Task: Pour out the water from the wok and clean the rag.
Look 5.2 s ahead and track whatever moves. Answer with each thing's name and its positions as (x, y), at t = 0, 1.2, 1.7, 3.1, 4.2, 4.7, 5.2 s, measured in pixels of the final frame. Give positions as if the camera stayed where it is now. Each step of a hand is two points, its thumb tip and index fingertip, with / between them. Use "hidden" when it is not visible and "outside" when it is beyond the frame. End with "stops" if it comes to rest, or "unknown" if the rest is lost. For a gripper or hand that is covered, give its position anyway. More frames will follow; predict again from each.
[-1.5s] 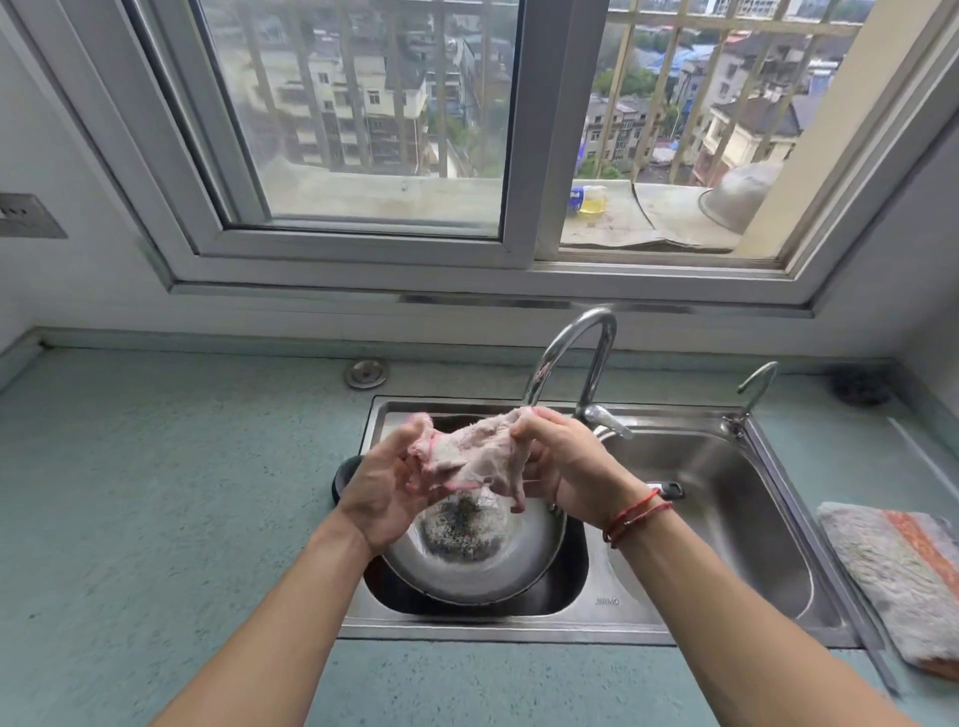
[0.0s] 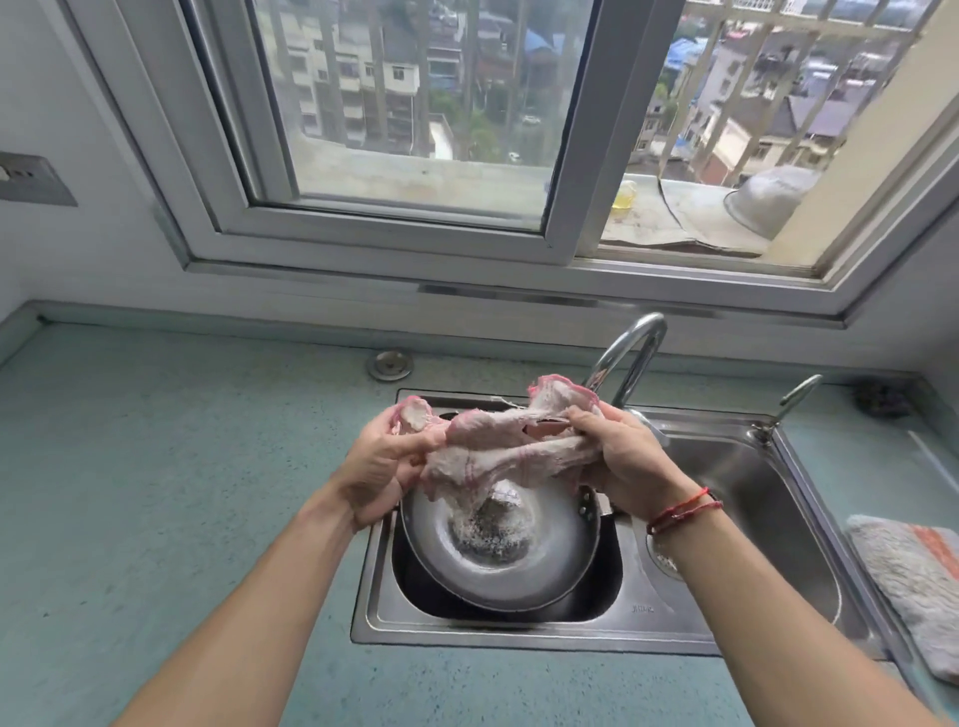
white rag with pink stripes: (502, 444) (533, 476) (546, 483) (492, 511) (519, 521) (441, 501) (525, 526)
left hand: (456, 438)/(435, 411) (475, 445)/(489, 449) (540, 456)/(527, 472) (384, 465)/(381, 462) (377, 468)/(379, 466) stops
right hand: (562, 416)/(548, 407) (582, 490)/(559, 461) (561, 493)/(546, 457) (499, 511)/(506, 488) (531, 535)/(528, 516) (458, 517)/(453, 508) (528, 532)/(531, 529)

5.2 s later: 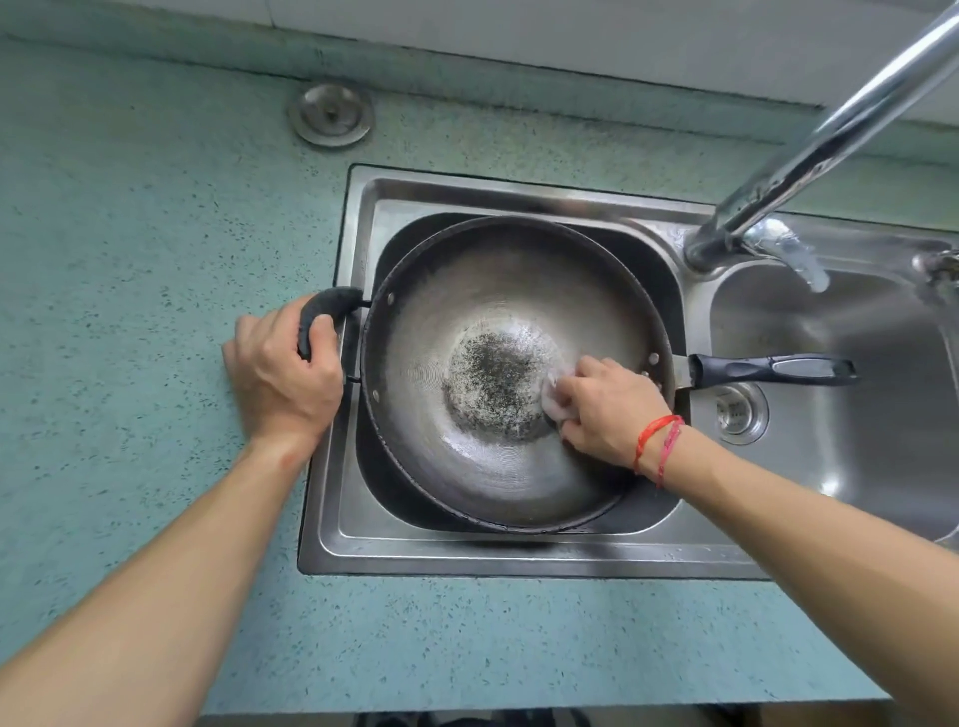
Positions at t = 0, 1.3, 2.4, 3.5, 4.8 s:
white rag with pink stripes: (556, 399) (495, 415) (433, 321) (401, 366) (404, 365)
right hand: (561, 409)/(565, 404) (503, 434)/(503, 438) (456, 350)/(445, 350) (426, 388)/(414, 389) (426, 383)/(415, 384)

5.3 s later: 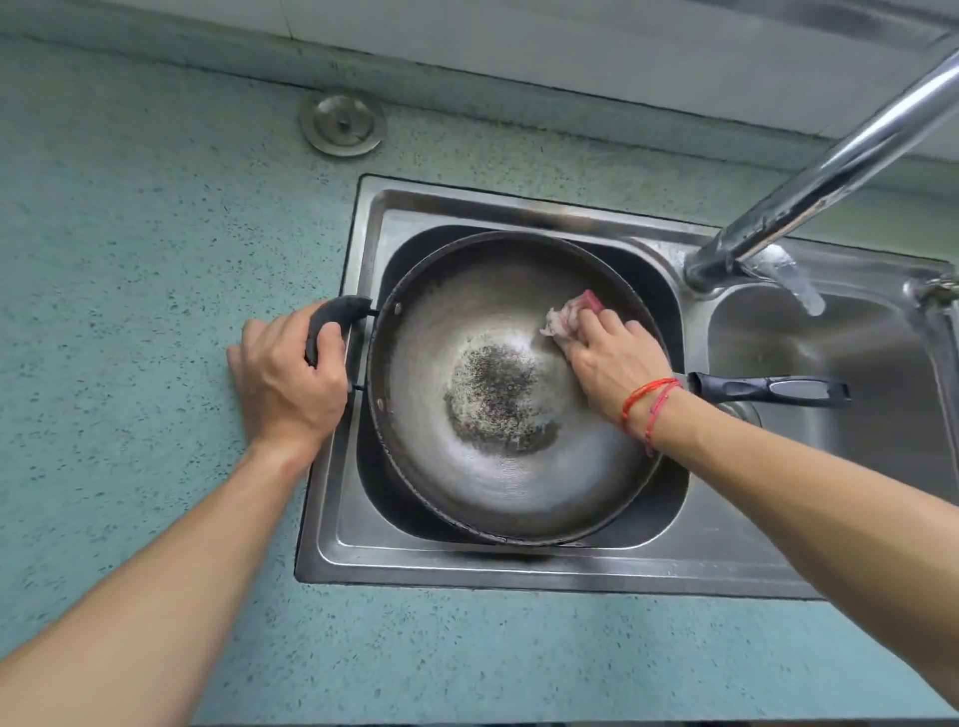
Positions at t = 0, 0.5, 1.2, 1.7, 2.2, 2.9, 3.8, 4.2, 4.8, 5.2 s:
white rag with pink stripes: (571, 319) (491, 489) (444, 299) (587, 357) (491, 493) (400, 396) (472, 519) (379, 380) (432, 238) (385, 282)
left hand: (325, 323)/(331, 318) (323, 323)/(331, 316) (323, 324)/(332, 319) (324, 325)/(330, 317) (324, 322)/(330, 320) (325, 322)/(332, 317) (326, 322)/(333, 320) (300, 327)/(331, 305) (325, 321)/(334, 319) (324, 324)/(332, 318)
right hand: (586, 353)/(568, 322) (506, 503)/(483, 496) (446, 310)/(445, 298) (597, 388)/(590, 360) (513, 502)/(486, 490) (381, 375)/(387, 374) (475, 559)/(470, 533) (355, 410)/(369, 382) (417, 245)/(430, 233) (382, 302)/(396, 287)

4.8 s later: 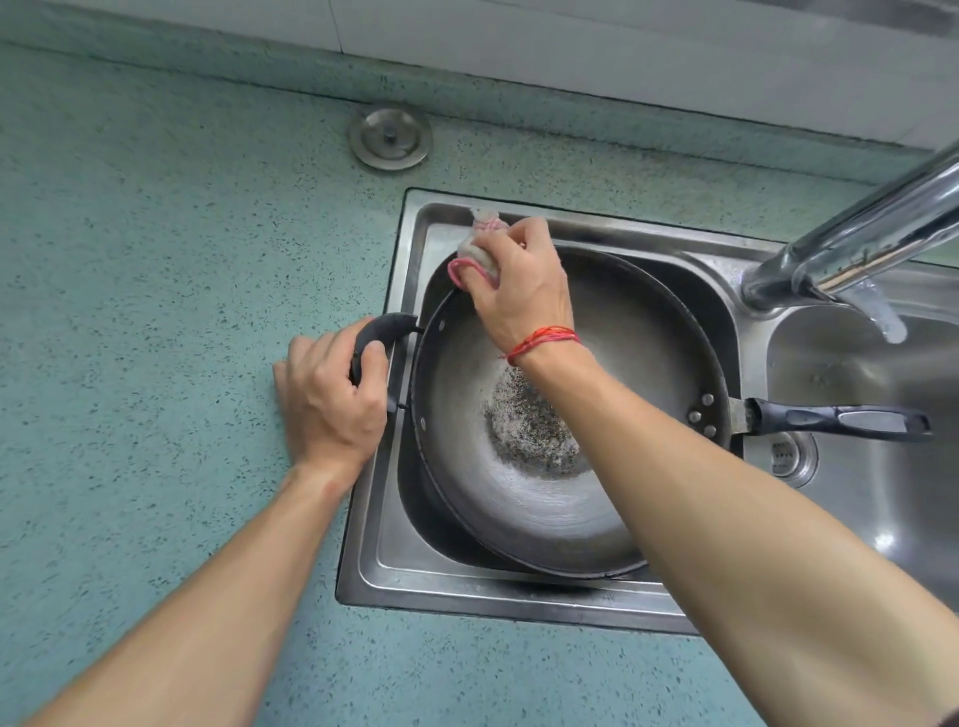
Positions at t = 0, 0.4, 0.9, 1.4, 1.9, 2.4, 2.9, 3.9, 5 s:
white rag with pink stripes: (478, 255) (430, 300) (590, 242) (705, 369) (662, 527) (518, 550) (468, 508) (445, 413) (644, 420)
right hand: (464, 262)/(476, 249) (427, 321)/(441, 305) (591, 264)/(600, 241) (710, 363)/(707, 351) (650, 504)/(658, 492) (516, 569)/(518, 525) (455, 521)/(457, 503) (442, 431)/(445, 409) (659, 428)/(658, 419)

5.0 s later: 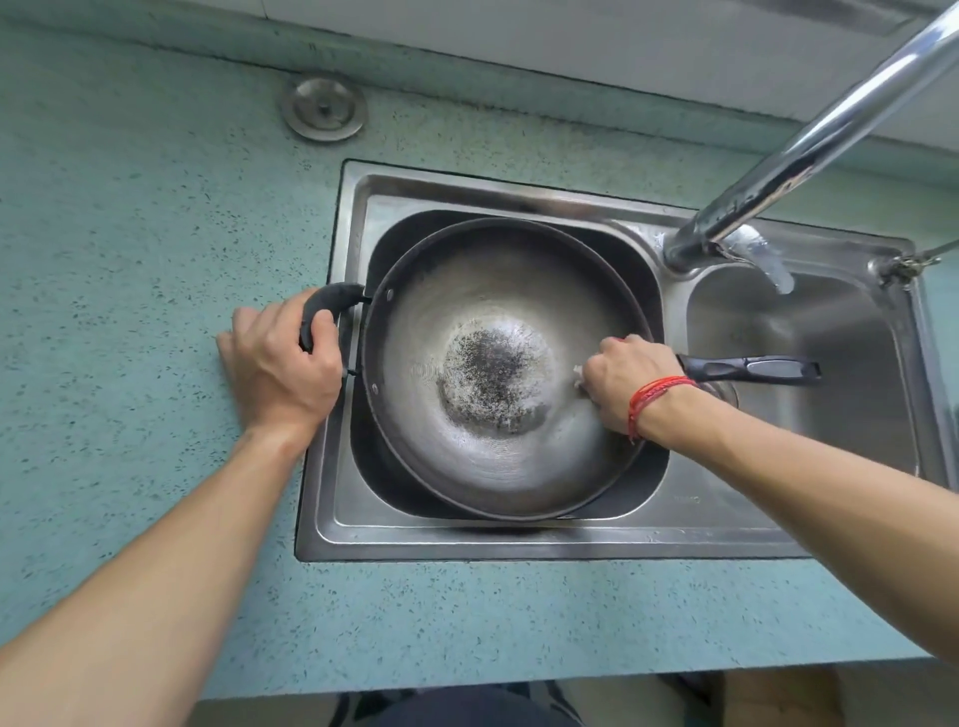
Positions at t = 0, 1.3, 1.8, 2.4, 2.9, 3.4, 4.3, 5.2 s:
white rag with pink stripes: (581, 376) (551, 323) (450, 418) (524, 360) (470, 413) (530, 413) (710, 230) outside
left hand: (315, 310)/(323, 312) (317, 310)/(326, 309) (316, 309)/(326, 307) (318, 310)/(325, 307) (319, 312)/(324, 305) (315, 311)/(284, 290) (702, 342)/(685, 240) unknown
right hand: (594, 382)/(594, 375) (550, 327)/(555, 320) (466, 438)/(459, 430) (535, 381)/(522, 369) (486, 432)/(470, 417) (544, 421)/(517, 400) (688, 236)/(693, 213) unknown

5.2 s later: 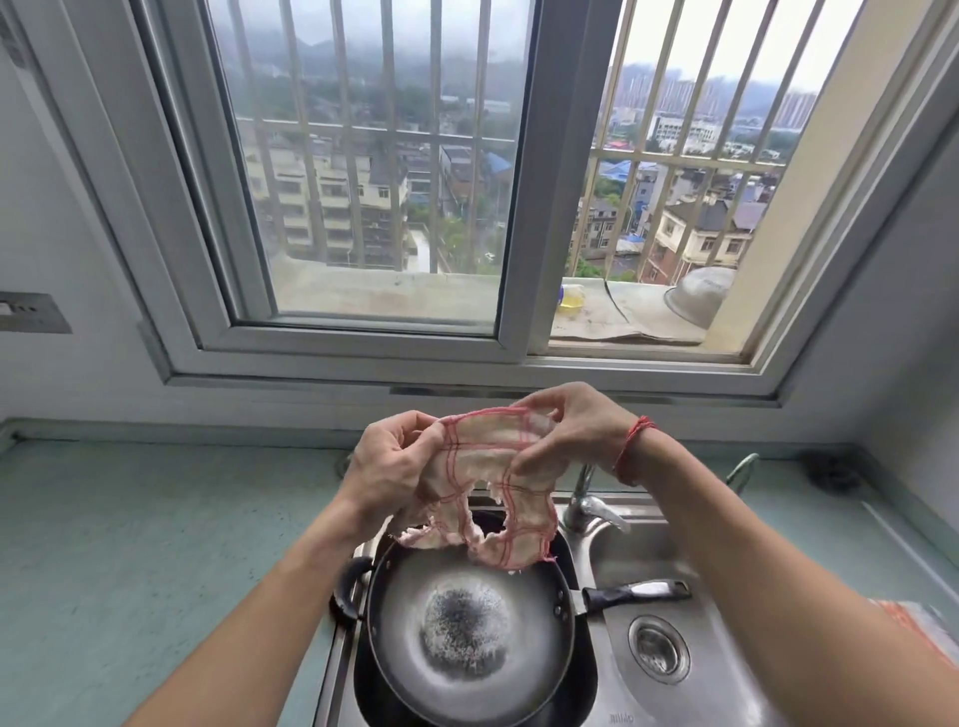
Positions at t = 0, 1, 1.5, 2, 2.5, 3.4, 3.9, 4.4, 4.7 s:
white rag with pink stripes: (482, 480) (479, 502) (476, 517) (470, 512) (456, 488) (451, 504) (446, 525) (382, 543) (350, 536)
left hand: (443, 426)/(452, 441) (394, 484)/(393, 458) (393, 527)/(417, 510) (397, 506)/(392, 488) (388, 467)/(389, 488) (439, 432)/(455, 477) (420, 488)/(408, 473) (358, 540)/(361, 542) (323, 538)/(324, 537)
right hand: (509, 468)/(506, 434) (531, 441)/(534, 431) (554, 501)/(532, 457) (549, 490)/(542, 458) (537, 448)/(541, 466) (457, 454)/(461, 474) (450, 502)/(448, 490) (404, 531)/(399, 520) (367, 530)/(366, 525)

